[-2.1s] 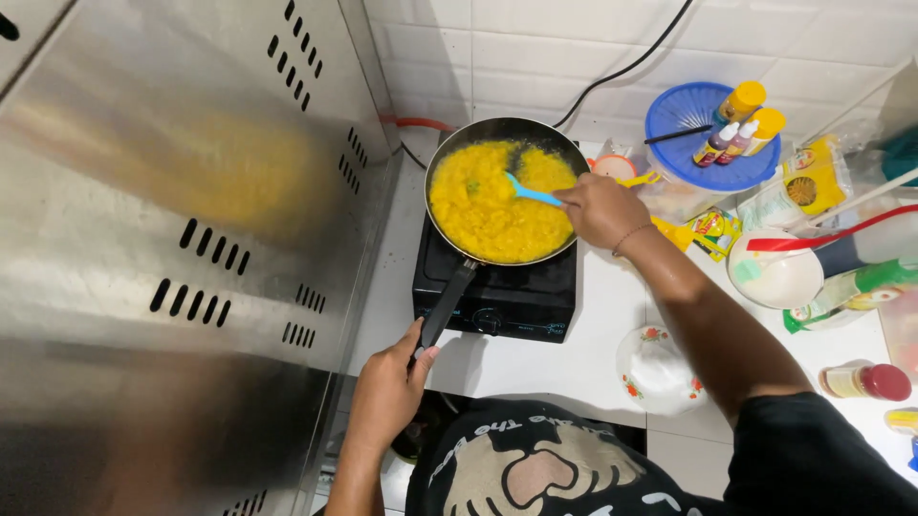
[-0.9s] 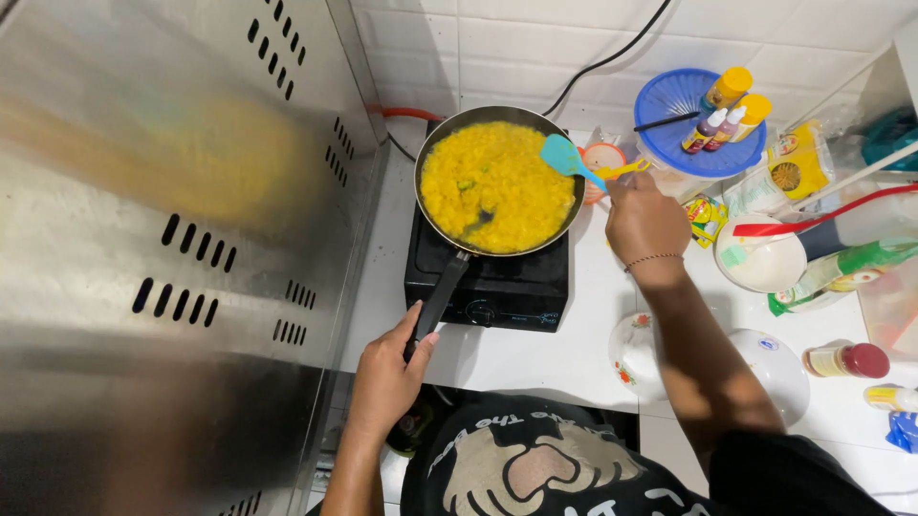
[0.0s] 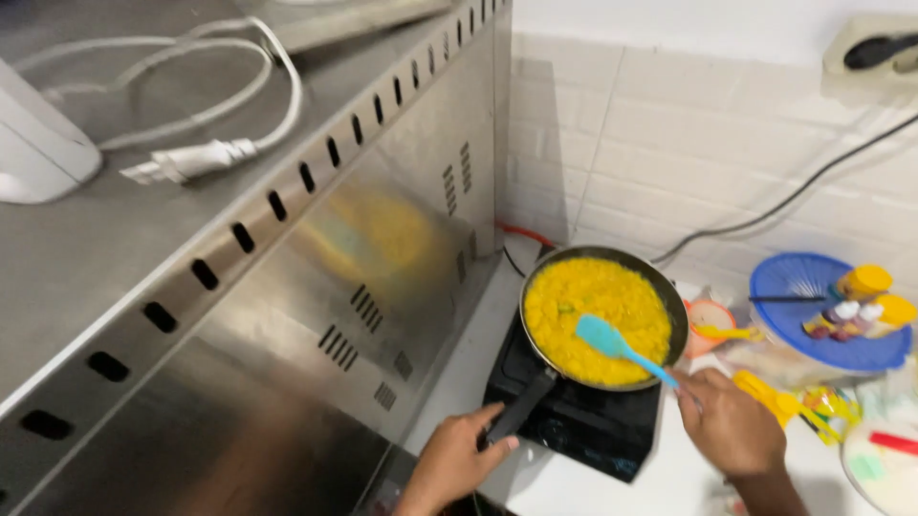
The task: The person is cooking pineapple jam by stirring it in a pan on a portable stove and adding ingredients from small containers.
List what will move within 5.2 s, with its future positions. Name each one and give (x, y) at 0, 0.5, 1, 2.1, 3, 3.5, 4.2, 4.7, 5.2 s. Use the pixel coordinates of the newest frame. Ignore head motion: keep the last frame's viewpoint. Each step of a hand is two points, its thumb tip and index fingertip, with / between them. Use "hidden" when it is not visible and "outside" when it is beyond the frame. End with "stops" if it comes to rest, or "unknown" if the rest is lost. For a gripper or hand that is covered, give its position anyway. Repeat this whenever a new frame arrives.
blue silicone spatula: (628, 353) (650, 274) (568, 269) (575, 306) (639, 326) (655, 342) (637, 310) (683, 298) (619, 360)
left hand: (515, 439)/(502, 402) (520, 439)/(514, 415) (515, 442)/(511, 422) (519, 441)/(507, 411) stops
right hand: (681, 395)/(672, 369) (717, 300)/(700, 292) (625, 260)/(603, 262) (621, 302)/(617, 305) (689, 352)/(679, 343) (713, 359)/(698, 349) (675, 325)/(658, 311) (731, 334)/(715, 322) (686, 383)/(663, 365)

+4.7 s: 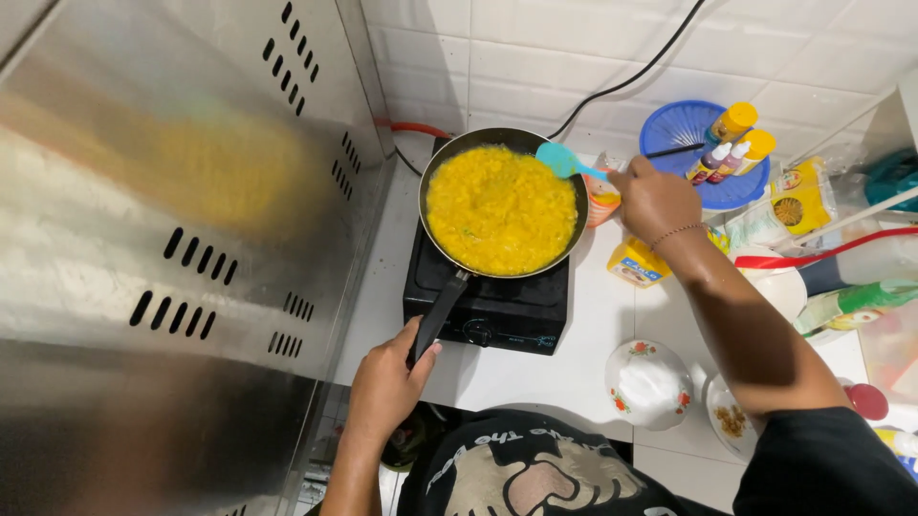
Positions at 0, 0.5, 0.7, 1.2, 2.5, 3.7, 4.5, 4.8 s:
blue silicone spatula: (578, 168) (523, 244) (549, 203) (545, 231) (548, 255) (563, 210) (542, 213) (542, 215)
right hand: (623, 195)/(609, 186) (587, 252)/(565, 240) (608, 228)/(592, 213) (582, 253)/(568, 236) (570, 268)/(553, 249) (601, 234)/(577, 223) (592, 270)/(575, 247) (587, 278)/(573, 261)

